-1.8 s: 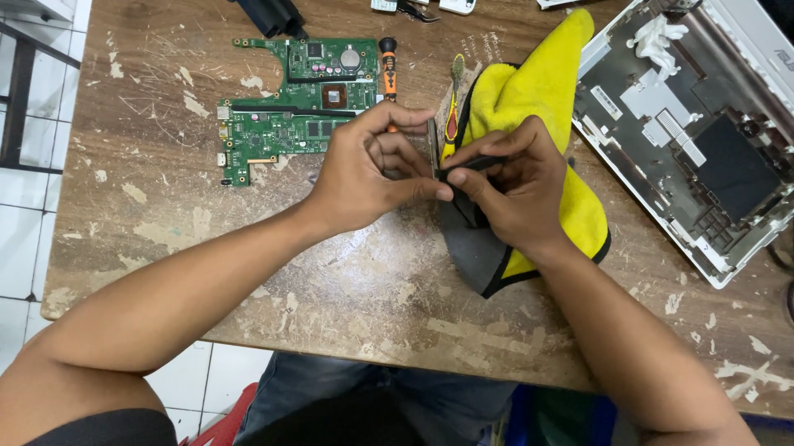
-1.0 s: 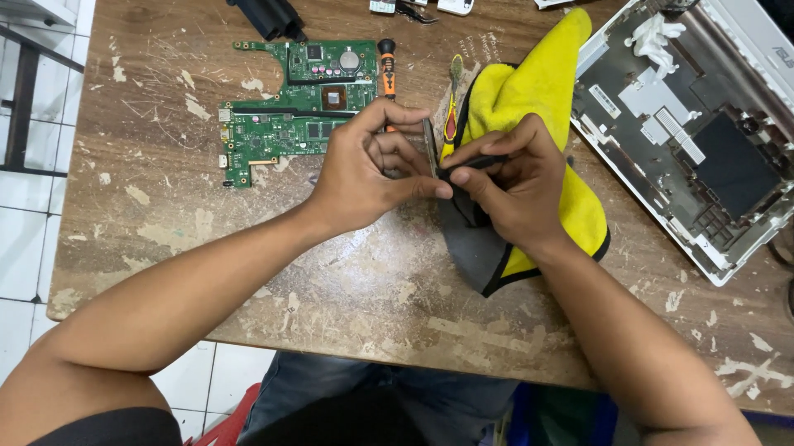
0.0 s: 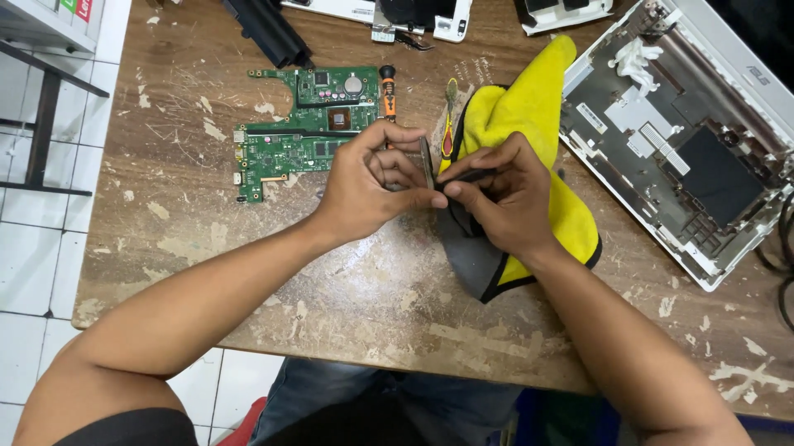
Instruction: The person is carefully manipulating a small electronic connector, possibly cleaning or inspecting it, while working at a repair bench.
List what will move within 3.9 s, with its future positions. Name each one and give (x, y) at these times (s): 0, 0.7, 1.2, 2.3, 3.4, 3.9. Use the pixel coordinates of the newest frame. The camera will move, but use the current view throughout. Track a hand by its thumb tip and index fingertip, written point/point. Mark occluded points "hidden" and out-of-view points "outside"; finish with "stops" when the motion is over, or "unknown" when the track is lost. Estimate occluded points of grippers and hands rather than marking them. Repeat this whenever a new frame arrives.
black scraping tool: (471, 177) (475, 168) (475, 165) (495, 150) (486, 152) (485, 152)
left hand: (439, 201)/(423, 133) (441, 198)/(429, 129) (442, 199)/(430, 130) (442, 202)/(433, 119) (425, 166)/(428, 116) (424, 167)/(434, 115)
right hand: (448, 183)/(478, 164) (452, 172)/(480, 157) (451, 169)/(479, 157) (480, 148)/(502, 140) (467, 155)/(491, 140) (466, 156)/(492, 139)

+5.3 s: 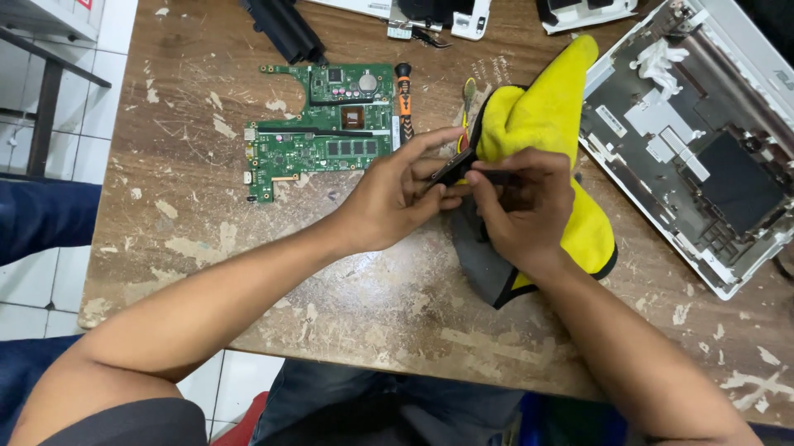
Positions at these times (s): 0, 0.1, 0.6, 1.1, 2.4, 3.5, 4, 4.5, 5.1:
small metal plate with black face: (452, 171) (448, 170) (449, 171) (449, 173) (442, 177) (449, 170) (448, 161) (448, 173) (454, 194)
black scraping tool: (496, 177) (490, 175) (486, 182) (501, 174) (480, 188) (485, 180) (476, 179) (464, 207) (461, 231)
left hand: (444, 192)/(465, 128) (446, 194)/(467, 129) (443, 195)/(468, 134) (438, 194)/(465, 139) (448, 182)/(474, 148) (442, 206)/(473, 146) (454, 195)/(469, 135) (444, 204)/(465, 131) (437, 226)/(477, 164)
right hand: (474, 174)/(512, 161) (465, 172)/(498, 158) (461, 177)/(492, 171) (482, 165)/(515, 169) (453, 179)/(491, 176) (459, 170)/(470, 159) (454, 166)/(464, 156) (443, 183)/(452, 175) (451, 209)/(457, 195)

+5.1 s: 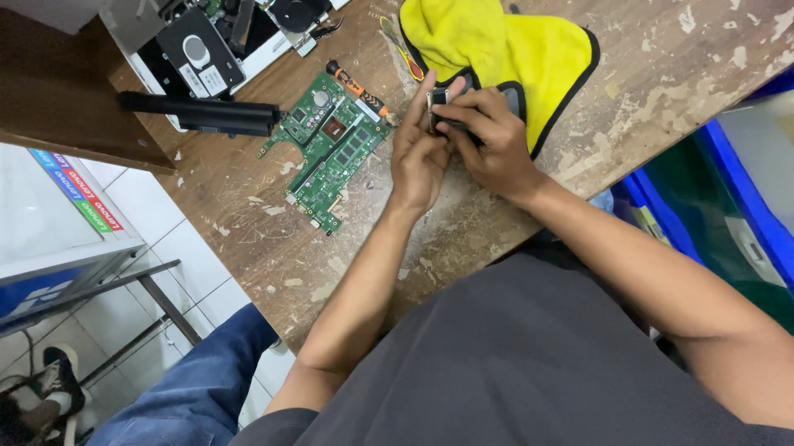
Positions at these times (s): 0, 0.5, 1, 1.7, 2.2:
small metal plate with black face: (437, 108) (435, 107) (430, 111) (422, 108) (411, 122)
black scraping tool: (462, 126) (461, 122) (462, 128) (441, 78) (391, 96)
left hand: (445, 138)/(432, 73) (438, 126)/(422, 81) (435, 124)/(419, 84) (431, 125)/(406, 96) (352, 135)/(340, 116)
right hand: (443, 119)/(437, 107) (441, 118)/(439, 112) (439, 122)/(439, 117) (425, 90)/(422, 85) (390, 115)/(386, 109)

